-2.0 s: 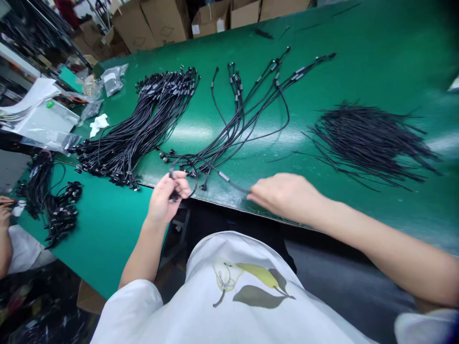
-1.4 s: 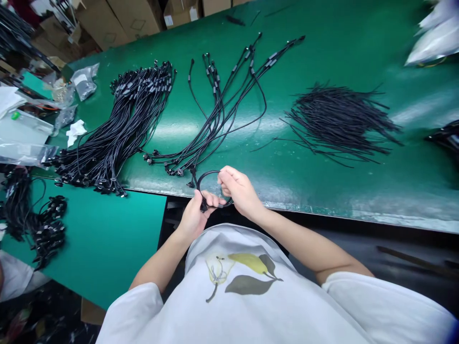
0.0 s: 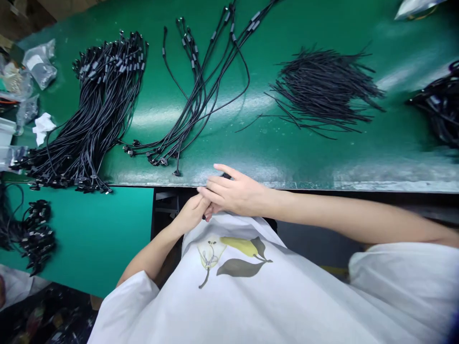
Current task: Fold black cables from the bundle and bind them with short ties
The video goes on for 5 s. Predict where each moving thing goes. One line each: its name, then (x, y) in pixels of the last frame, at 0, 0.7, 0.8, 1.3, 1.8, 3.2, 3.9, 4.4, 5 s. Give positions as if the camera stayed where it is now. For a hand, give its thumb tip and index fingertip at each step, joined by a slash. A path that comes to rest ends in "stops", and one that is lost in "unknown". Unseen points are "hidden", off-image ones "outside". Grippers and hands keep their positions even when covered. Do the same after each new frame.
black cable: (215, 194) (231, 195) (225, 182) (218, 174) (208, 166) (207, 199) (197, 169) (202, 182) (210, 171)
short black twist tie: (249, 124) (249, 124) (249, 124) (249, 124) (227, 140) hidden (197, 176) (203, 182) (212, 180)
left hand: (212, 194)/(210, 208) (230, 194)/(225, 205) (220, 186)/(217, 198) (218, 180)/(218, 189) (209, 173)/(213, 174) (213, 198)/(211, 203) (191, 175)/(203, 171) (189, 178)/(203, 194) (209, 178)/(214, 170)
right hand: (211, 206)/(209, 198) (234, 193)/(233, 192) (250, 146)/(240, 150) (263, 113)/(262, 107) (226, 139)/(228, 140) (215, 202)/(216, 199) (196, 173)/(205, 183) (207, 177)/(212, 183) (211, 176)/(225, 189)

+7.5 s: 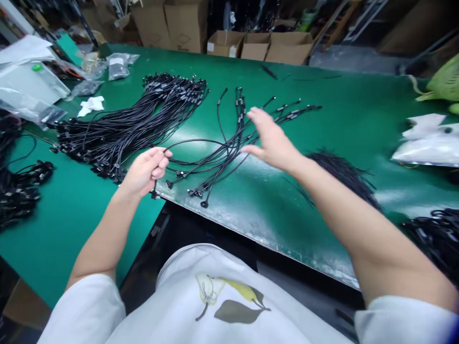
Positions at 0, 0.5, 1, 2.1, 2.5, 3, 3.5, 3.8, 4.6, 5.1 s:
black cable: (208, 141) (211, 131) (224, 170) (191, 169) (186, 161) (216, 204) (220, 210) (224, 220) (231, 247) (239, 227)
left hand: (166, 151)/(170, 155) (145, 187)/(147, 195) (165, 178)/(170, 185) (167, 177)/(177, 172) (148, 171)/(156, 162) (218, 219)/(221, 222) (215, 210)/(216, 218) (227, 233)/(219, 246) (232, 250)/(222, 253) (246, 241)/(238, 249)
right hand: (243, 145)/(244, 124) (275, 125)/(275, 125) (267, 198)/(275, 201) (275, 186)/(268, 181) (268, 200)/(261, 190) (233, 214)/(226, 210) (230, 193)/(225, 204) (237, 201)/(222, 206) (231, 252)/(233, 253) (243, 240)/(242, 241)

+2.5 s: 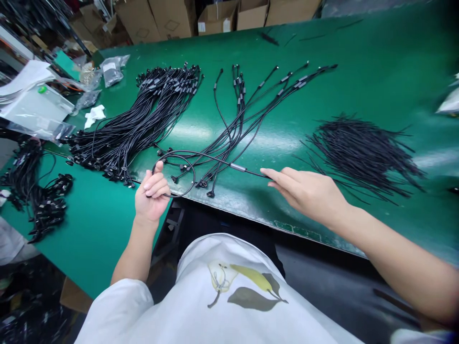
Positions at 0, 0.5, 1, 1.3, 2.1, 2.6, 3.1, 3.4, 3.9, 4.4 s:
black cable: (183, 155) (218, 194) (225, 198) (230, 209) (242, 234) (249, 214) (256, 193) (259, 196) (252, 190) (240, 203)
short black twist tie: hidden hidden hidden hidden hidden hidden hidden (399, 153) (247, 198) (238, 199)
left hand: (147, 170)/(154, 160) (220, 208)/(224, 210) (218, 200)/(222, 207) (234, 221)/(229, 234) (241, 237)/(231, 241) (255, 227)/(248, 236) (250, 200)/(246, 208) (261, 204)/(257, 212) (249, 198)/(253, 197) (245, 207)/(238, 209)
right hand: (273, 182)/(265, 173) (232, 201)/(226, 198) (230, 180)/(228, 192) (238, 187)/(225, 195) (240, 239)/(244, 239) (252, 226)/(253, 227) (394, 147)/(390, 157) (392, 157)/(381, 158) (253, 204)/(251, 207) (242, 211)/(243, 210)

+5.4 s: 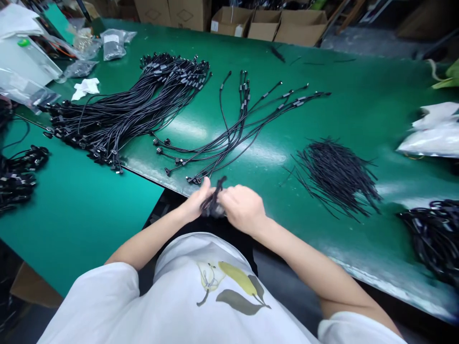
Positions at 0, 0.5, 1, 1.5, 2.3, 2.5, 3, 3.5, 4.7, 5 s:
black cable: (213, 198) (226, 188) (254, 191) (297, 211) outside hidden hidden hidden hidden hidden
black cable: hidden hidden hidden hidden hidden hidden hidden (232, 129) (222, 182) (200, 171)
short black twist tie: (214, 198) (227, 192) hidden hidden hidden hidden hidden hidden hidden hidden
left hand: (207, 177)/(230, 198) (226, 191)/(234, 185) (250, 201)/(249, 198) (263, 216)/(259, 211) (221, 183)/(219, 171) (217, 180)/(217, 168) (216, 166)/(216, 159) (187, 153)/(188, 156) (208, 189)/(213, 189) (167, 167)/(182, 174)
right hand: (224, 197)/(224, 203) (229, 188)/(228, 198) (256, 191)/(252, 183) (303, 202)/(289, 205) outside outside (296, 176)/(289, 172) (278, 100)/(272, 104) (241, 175)/(245, 175) (276, 173)/(269, 172)

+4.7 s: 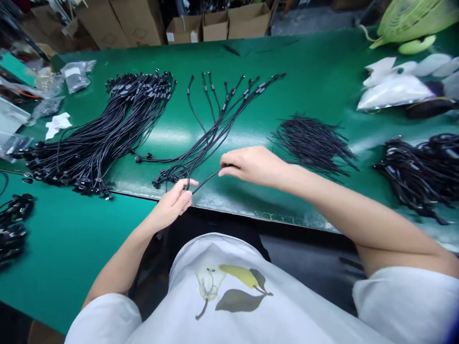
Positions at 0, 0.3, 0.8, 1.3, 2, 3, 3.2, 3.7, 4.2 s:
black cable: (204, 183) (181, 178) (208, 194) (210, 197) (226, 222) (229, 222) (232, 219) (235, 198) (233, 184)
short black twist tie: hidden hidden hidden hidden hidden hidden hidden (333, 138) (230, 194)
left hand: (193, 193)/(199, 191) (146, 183)/(164, 186) (205, 202)/(207, 213) (210, 204)/(212, 213) (235, 221)/(234, 231) (230, 221)/(223, 226) (235, 218)/(228, 225) (232, 201)/(229, 212) (233, 189)/(236, 186)
right hand: (220, 172)/(225, 170) (251, 161)/(246, 162) (213, 194)/(216, 191) (220, 188)/(214, 200) (226, 188)/(223, 198) (235, 223)/(236, 222) (235, 221)/(236, 221) (337, 132)/(334, 136) (242, 203)/(240, 206)

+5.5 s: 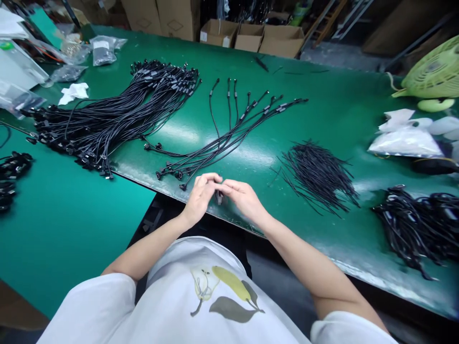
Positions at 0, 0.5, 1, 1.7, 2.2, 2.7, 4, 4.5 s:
black cable: (219, 190) (218, 198) (218, 193) (278, 206) outside hidden hidden hidden
black cable: hidden hidden hidden hidden hidden hidden (202, 176) (247, 150)
short black twist tie: (217, 185) (220, 198) (222, 200) hidden hidden hidden hidden hidden
left hand: (213, 183)/(225, 192) (217, 191)/(221, 202) (221, 197)/(224, 191) (238, 203)/(237, 201) (206, 180)/(207, 167) (193, 158)/(192, 152) (185, 159)/(190, 160) (180, 165)/(186, 164)
right hand: (220, 185)/(222, 198) (224, 199)/(223, 206) (231, 192)/(233, 204) (289, 195)/(273, 196) outside (366, 179)/(370, 172) (223, 173)/(227, 177) (282, 144)/(272, 147)

